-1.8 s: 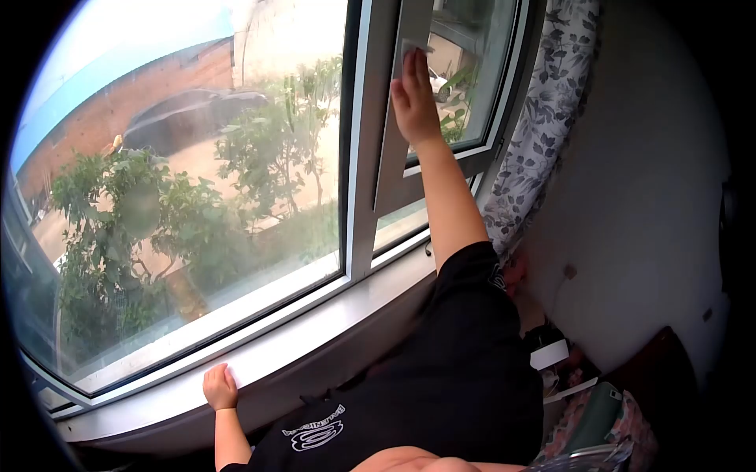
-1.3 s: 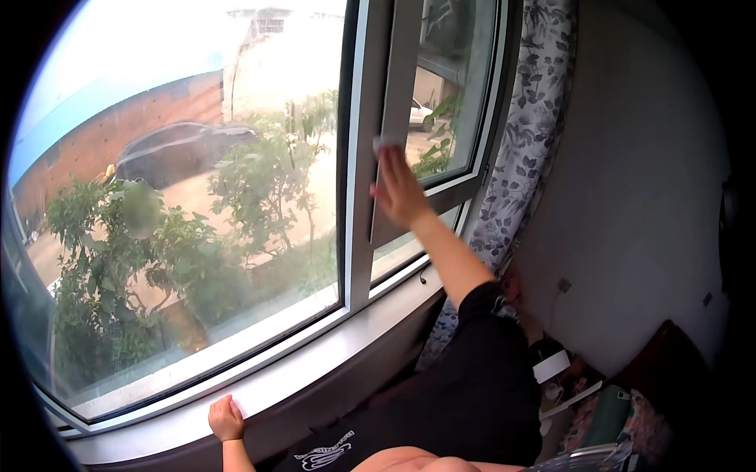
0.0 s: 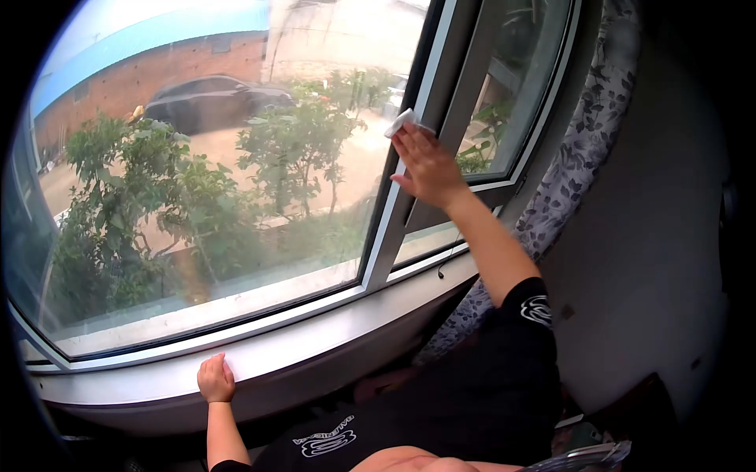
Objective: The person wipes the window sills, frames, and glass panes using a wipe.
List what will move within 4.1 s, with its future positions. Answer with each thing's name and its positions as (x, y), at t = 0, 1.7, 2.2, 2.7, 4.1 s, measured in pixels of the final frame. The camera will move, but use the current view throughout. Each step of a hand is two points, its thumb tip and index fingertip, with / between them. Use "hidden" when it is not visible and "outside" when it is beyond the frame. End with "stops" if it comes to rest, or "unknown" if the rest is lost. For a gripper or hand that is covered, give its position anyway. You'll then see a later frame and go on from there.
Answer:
white wipe: (404, 123) (234, 223) (356, 153) (333, 153) (327, 317)
right hand: (397, 163)/(403, 126) (266, 267)/(232, 241) (325, 195)/(347, 158) (310, 196)/(334, 157) (328, 344)/(327, 323)

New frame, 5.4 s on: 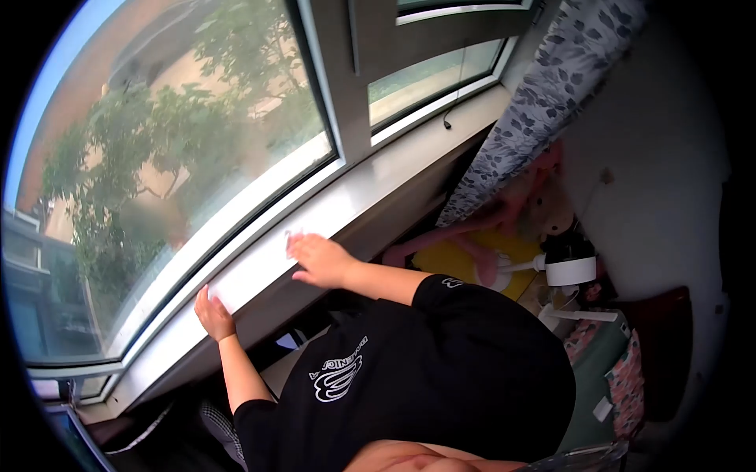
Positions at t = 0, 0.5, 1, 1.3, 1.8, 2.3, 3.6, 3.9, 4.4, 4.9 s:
white wipe: (293, 241) (457, 116) (467, 88) (491, 82) (477, 90) (477, 89) (503, 10) (502, 9) (456, 8) (420, 13)
left hand: (214, 297)/(204, 287) (272, 243)/(269, 232) (275, 241)/(266, 232) (271, 250)/(263, 243) stops
right hand: (298, 277)/(292, 252) (446, 129)/(451, 119) (458, 101)/(457, 91) (484, 93)/(489, 80) (474, 99)/(473, 94) (479, 95)/(479, 94) (496, 21)/(496, 10) (505, 17)/(498, 10) (460, 18)/(451, 12) (420, 36)/(411, 24)

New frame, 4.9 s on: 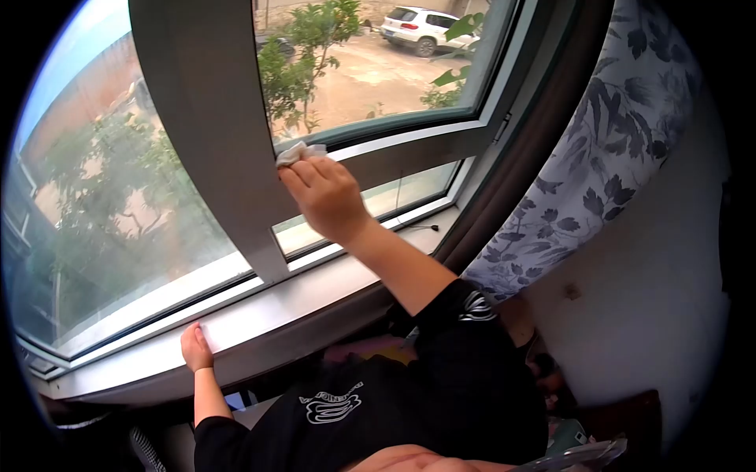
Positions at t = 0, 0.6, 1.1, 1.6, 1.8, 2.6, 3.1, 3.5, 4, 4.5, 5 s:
white wipe: (299, 155) (448, 129) (457, 127) (460, 128) (455, 130) (286, 179) (194, 217) (119, 300) (113, 439) hidden hidden
left hand: (196, 330)/(196, 326) (200, 328)/(199, 323) (200, 328)/(200, 324) (200, 326)/(200, 322) (201, 325)/(201, 322) (199, 331)/(199, 326) outside outside (111, 442)/(110, 433) unknown
right hand: (296, 182)/(287, 170) (444, 139)/(441, 131) (465, 140)/(458, 131) (466, 139)/(462, 133) (463, 148)/(457, 139) (294, 204)/(277, 184) (209, 238)/(191, 219) (130, 312)/(120, 303) (109, 432)/(108, 433) (104, 391)/(100, 389) (104, 390)/(102, 390)

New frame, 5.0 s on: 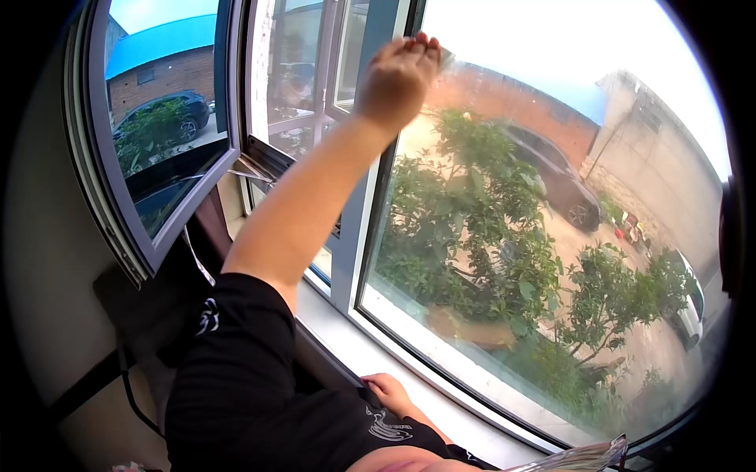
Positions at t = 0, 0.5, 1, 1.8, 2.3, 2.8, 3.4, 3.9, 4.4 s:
white wipe: (435, 53) (313, 241) (312, 223) (340, 244) (344, 251) (327, 255) (325, 281) (283, 241) (305, 261)
left hand: (425, 63)/(436, 48) (306, 253)/(312, 235) (317, 235)/(305, 215) (342, 262)/(343, 240) (342, 264)/(348, 244) (325, 267)/(325, 244) (319, 291)/(327, 282) (282, 249)/(284, 239) (303, 272)/(309, 264)

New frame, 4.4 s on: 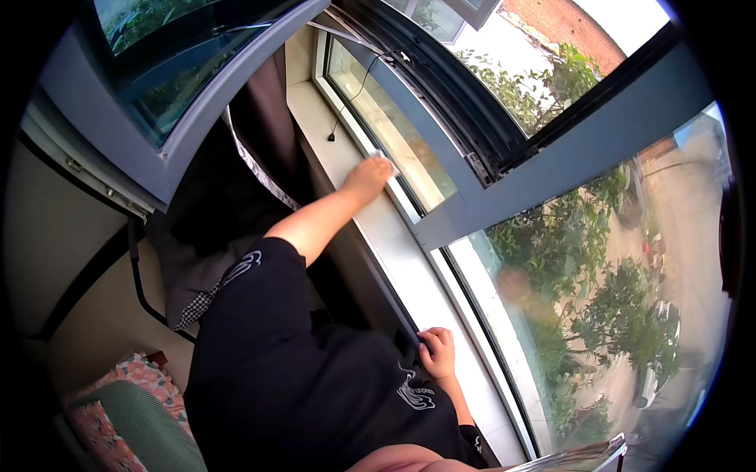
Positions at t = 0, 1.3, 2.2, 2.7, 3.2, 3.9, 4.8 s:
white wipe: (385, 163) (418, 276) (207, 266) (185, 185) (183, 137) (114, 140) (138, 81)
left hand: (379, 177)/(388, 166) (400, 270)/(416, 258) (187, 353)/(169, 335) (153, 332)/(137, 312) (142, 290)/(118, 259) (131, 264)/(102, 237) (201, 350)/(194, 344)
right hand: (423, 345)/(422, 335) (452, 313)/(434, 283) (213, 271)/(216, 239) (196, 201)/(179, 182) (201, 150)/(181, 139) (144, 166)/(101, 155) (157, 113)/(133, 91)

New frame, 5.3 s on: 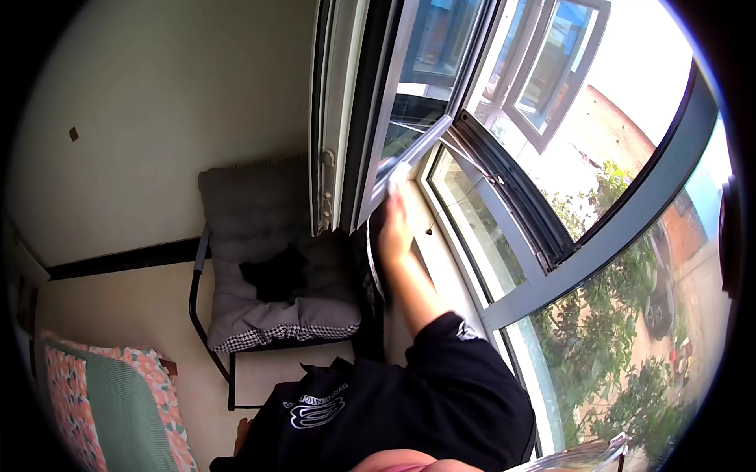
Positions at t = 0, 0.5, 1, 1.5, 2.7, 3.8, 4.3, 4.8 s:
white wipe: (397, 177) (365, 215) (387, 196) (425, 138) (413, 166) (447, 123) (431, 125) (425, 96)
right hand: (392, 197)/(394, 172) (362, 227)/(369, 199) (382, 215)/(393, 187) (419, 145)/(423, 133) (406, 170)/(415, 149) (454, 118)/(432, 116) (438, 125)/(418, 125) (420, 117)/(431, 84)

